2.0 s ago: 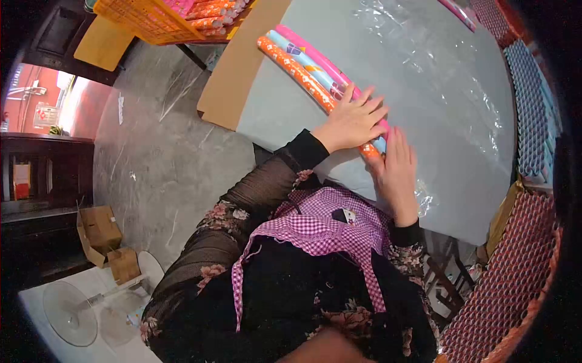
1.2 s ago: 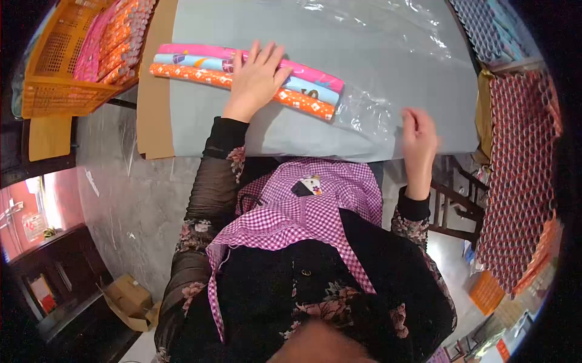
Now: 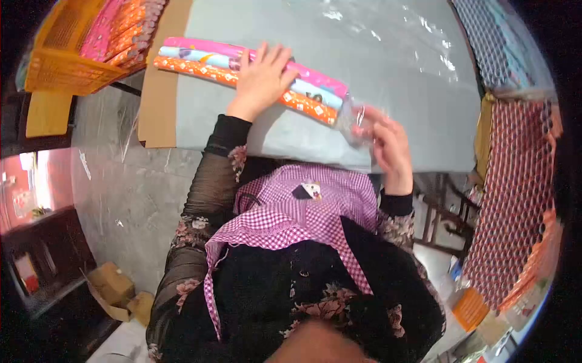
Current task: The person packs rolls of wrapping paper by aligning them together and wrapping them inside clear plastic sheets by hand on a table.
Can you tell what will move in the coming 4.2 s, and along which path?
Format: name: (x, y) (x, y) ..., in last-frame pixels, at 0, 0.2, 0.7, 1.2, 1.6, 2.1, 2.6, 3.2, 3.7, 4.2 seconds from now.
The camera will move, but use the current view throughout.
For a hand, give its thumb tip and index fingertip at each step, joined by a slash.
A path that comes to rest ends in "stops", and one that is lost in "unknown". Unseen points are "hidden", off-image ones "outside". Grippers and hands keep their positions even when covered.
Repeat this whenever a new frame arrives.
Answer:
plastic-wrapped pack of three paper rolls: (251, 73) (248, 70) (246, 70) (247, 73) (247, 73) (243, 71) (243, 74) (240, 81) (233, 84) (209, 93)
left hand: (294, 71)/(286, 50) (293, 71)/(283, 49) (292, 75)/(282, 53) (292, 76)/(283, 55) (292, 76)/(282, 55) (292, 76)/(283, 54) (293, 78)/(283, 57) (261, 94)/(251, 61) (241, 97)/(224, 63) (221, 102)/(201, 78)
right hand: (375, 123)/(362, 108) (364, 124)/(354, 108) (362, 114)/(354, 107) (357, 112)/(350, 115) (351, 109)/(346, 112) (348, 107)/(346, 119) (345, 101)/(346, 115) (349, 89)/(347, 99) (357, 80)/(354, 86) (401, 96)/(395, 91)

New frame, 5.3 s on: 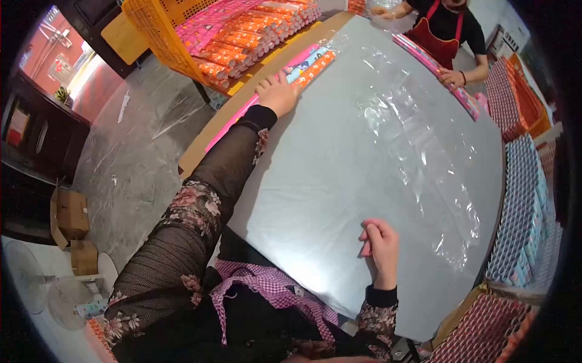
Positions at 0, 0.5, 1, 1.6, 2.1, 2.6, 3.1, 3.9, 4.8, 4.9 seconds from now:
plastic-wrapped pack of three paper rolls: (275, 92) (288, 80) (292, 74) (290, 81) stops
left hand: (298, 88)/(277, 73) (312, 72)/(291, 59) (317, 64)/(296, 56) (290, 59)/(281, 62) unknown
right hand: (370, 226)/(363, 224) (370, 227)/(363, 225) (370, 228)/(363, 226) (371, 225)/(364, 223) (407, 261)/(395, 188) unknown

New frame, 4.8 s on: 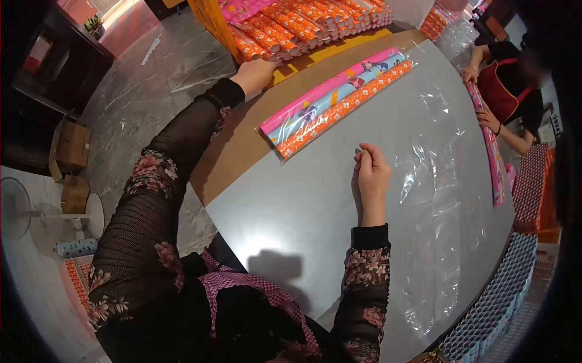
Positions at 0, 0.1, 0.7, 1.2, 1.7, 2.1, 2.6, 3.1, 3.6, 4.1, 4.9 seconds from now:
pink cartoon wrapping paper roll: hidden hidden hidden hidden (264, 55) (268, 60) (266, 66) (268, 69) (296, 110) (290, 178) (307, 224)
left hand: (267, 72)/(272, 68) (269, 74)/(269, 72) (277, 71)/(272, 69) (271, 75)/(270, 72) (276, 83)/(278, 78) (279, 91)/(277, 90) (281, 108)/(277, 104) (282, 117)/(282, 111) (269, 179)/(278, 171) (297, 201)/(315, 202) (321, 209)/(321, 219)
right hand: (365, 151)/(359, 147) (364, 152)/(359, 146) (365, 151)/(359, 146) (364, 152)/(359, 146) (365, 151)/(360, 146) (367, 149)/(362, 143) (300, 78)/(304, 81) (284, 82)/(283, 90) (322, 157)/(321, 156) (306, 278)/(313, 256) (279, 303)/(275, 291)

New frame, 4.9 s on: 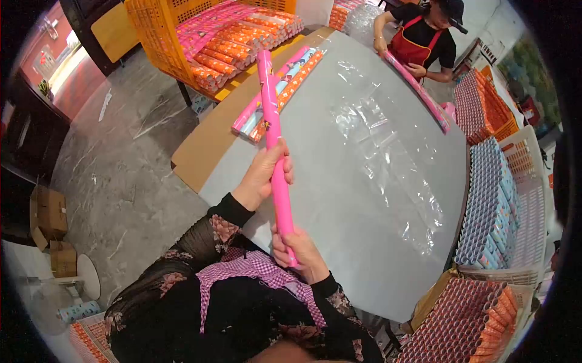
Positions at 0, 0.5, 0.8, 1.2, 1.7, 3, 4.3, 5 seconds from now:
pink cartoon wrapping paper roll: (276, 156) (273, 143) (276, 150) (285, 151) (278, 143) (276, 154) (268, 169) (272, 178)
left hand: (281, 140)/(285, 152) (285, 142)/(284, 152) (286, 141)/(284, 153) (297, 147)/(292, 155) (294, 143)/(292, 155) (279, 115)/(277, 124) (235, 89)/(245, 104) (255, 105)/(256, 113)
right hand: (280, 232)/(275, 230) (284, 225)/(288, 217) (287, 238)/(279, 229) (279, 228)/(283, 222) (278, 230)/(283, 224) (291, 232)/(297, 224) (295, 246)/(300, 238) (293, 250)/(297, 241)

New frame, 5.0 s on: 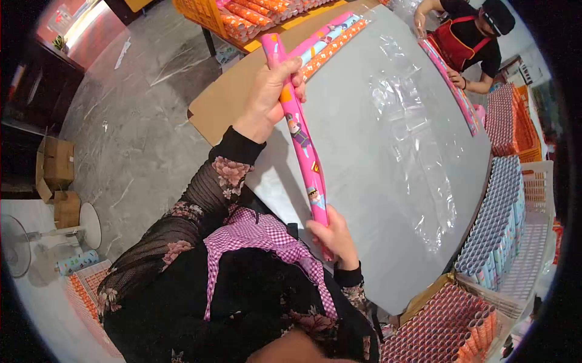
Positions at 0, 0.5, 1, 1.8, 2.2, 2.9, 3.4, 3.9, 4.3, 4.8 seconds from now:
plastic-wrapped pack of three paper rolls: (318, 48) (318, 48) (318, 48) (318, 48) (318, 48) (318, 48) (319, 46) (319, 43) (310, 43) (321, 37)
pink cartoon wrapping paper roll: (302, 142) (301, 146) (301, 140) (304, 142) (304, 149) (301, 162) (333, 179) (334, 179) (337, 175) (343, 191)
left hand: (296, 58)/(295, 68) (294, 61)/(294, 67) (290, 68)/(289, 77) (291, 82)/(292, 87) (283, 75)/(286, 87) (258, 69)/(262, 78) (303, 91)/(303, 68) (297, 81)/(301, 64) (293, 75)/(297, 59) (296, 79)/(301, 58)
right hand: (309, 223)/(313, 213) (307, 224)/(307, 217) (312, 209)/(324, 202) (322, 203)/(332, 184) (322, 212)/(327, 192) (326, 222)/(328, 204) (348, 234)/(356, 220) (348, 234)/(357, 219) (350, 229)/(360, 213) (352, 227)/(361, 212)

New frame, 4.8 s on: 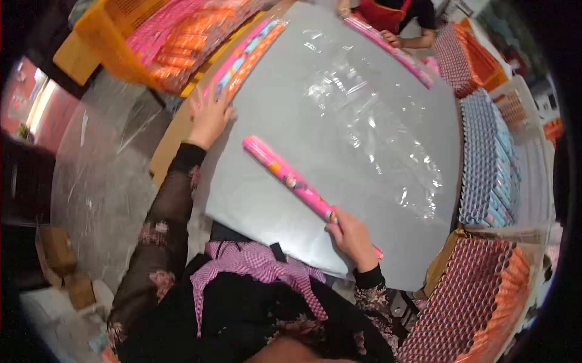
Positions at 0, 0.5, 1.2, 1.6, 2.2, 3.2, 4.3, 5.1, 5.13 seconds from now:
pink cartoon wrapping paper roll: (309, 196) (325, 201) (336, 195) (327, 193) (327, 190) (324, 195) (324, 194) (331, 186) (331, 186)
light blue wrapping paper roll: hidden hidden hidden hidden hidden (502, 200) (502, 197) (448, 190) (442, 192)
left hand: (231, 108)/(228, 87) (265, 156)/(269, 142) (264, 152)/(264, 147) (262, 154)/(261, 148) (265, 156)/(263, 150) (261, 153)/(263, 146) (259, 152)/(262, 146) (266, 151)/(265, 144) (267, 151)/(266, 144)
right hand: (330, 227)/(334, 210) (336, 219)/(341, 205) (345, 208)/(351, 197) (478, 184)/(485, 177) (494, 189)/(498, 183) (491, 198)/(495, 186) (489, 200)/(493, 189) (410, 183)/(407, 169) (404, 186)/(400, 172)

